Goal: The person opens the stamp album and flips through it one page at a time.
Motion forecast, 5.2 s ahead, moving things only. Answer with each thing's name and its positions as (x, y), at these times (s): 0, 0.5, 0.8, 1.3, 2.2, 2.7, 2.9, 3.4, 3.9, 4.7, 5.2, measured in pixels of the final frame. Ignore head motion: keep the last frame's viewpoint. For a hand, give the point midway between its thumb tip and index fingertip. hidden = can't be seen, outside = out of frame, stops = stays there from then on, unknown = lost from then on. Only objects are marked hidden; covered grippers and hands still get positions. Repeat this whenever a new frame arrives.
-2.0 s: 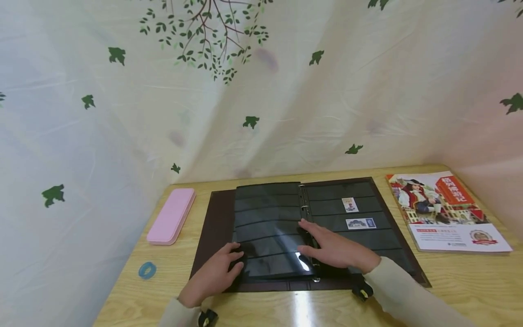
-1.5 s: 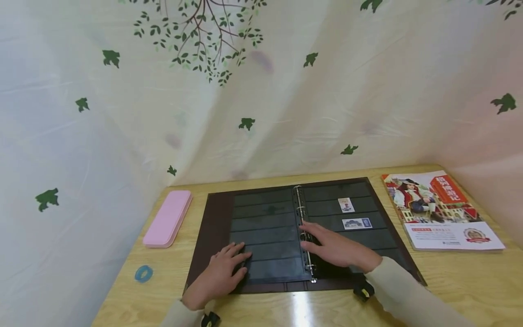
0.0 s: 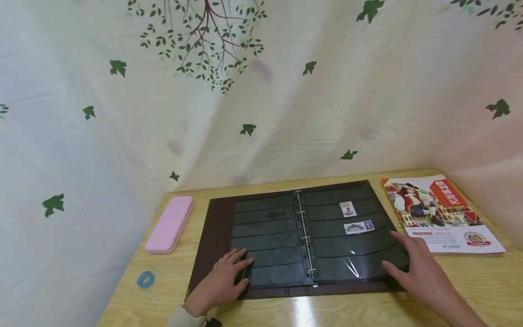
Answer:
right hand: (386, 247) (386, 238) (384, 234) (364, 238) (343, 218) (318, 213) (314, 213) (301, 220) (295, 229) (293, 248) (293, 253)

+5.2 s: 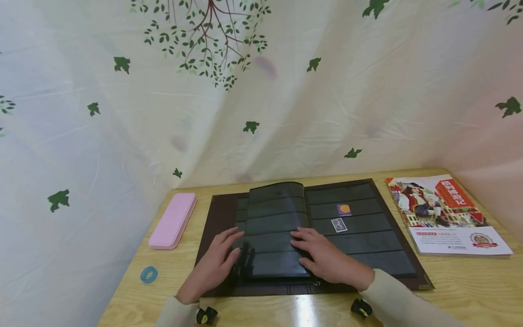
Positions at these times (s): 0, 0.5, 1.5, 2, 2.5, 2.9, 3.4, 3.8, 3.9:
left hand: (243, 242) (256, 261) (255, 261) (254, 262) (246, 259) (252, 260) stops
right hand: (295, 251) (297, 250) (308, 228) (309, 231) (305, 233) (300, 236) (338, 230) (384, 241) (385, 242)

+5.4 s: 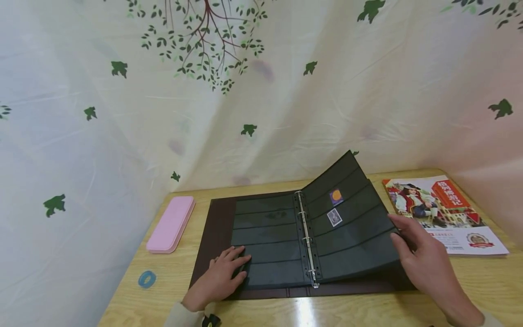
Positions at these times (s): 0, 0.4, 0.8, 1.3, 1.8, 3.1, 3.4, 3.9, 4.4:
right hand: (388, 224) (377, 216) (361, 213) (330, 214) (315, 225) (295, 253) (291, 257) (289, 260) (308, 235)

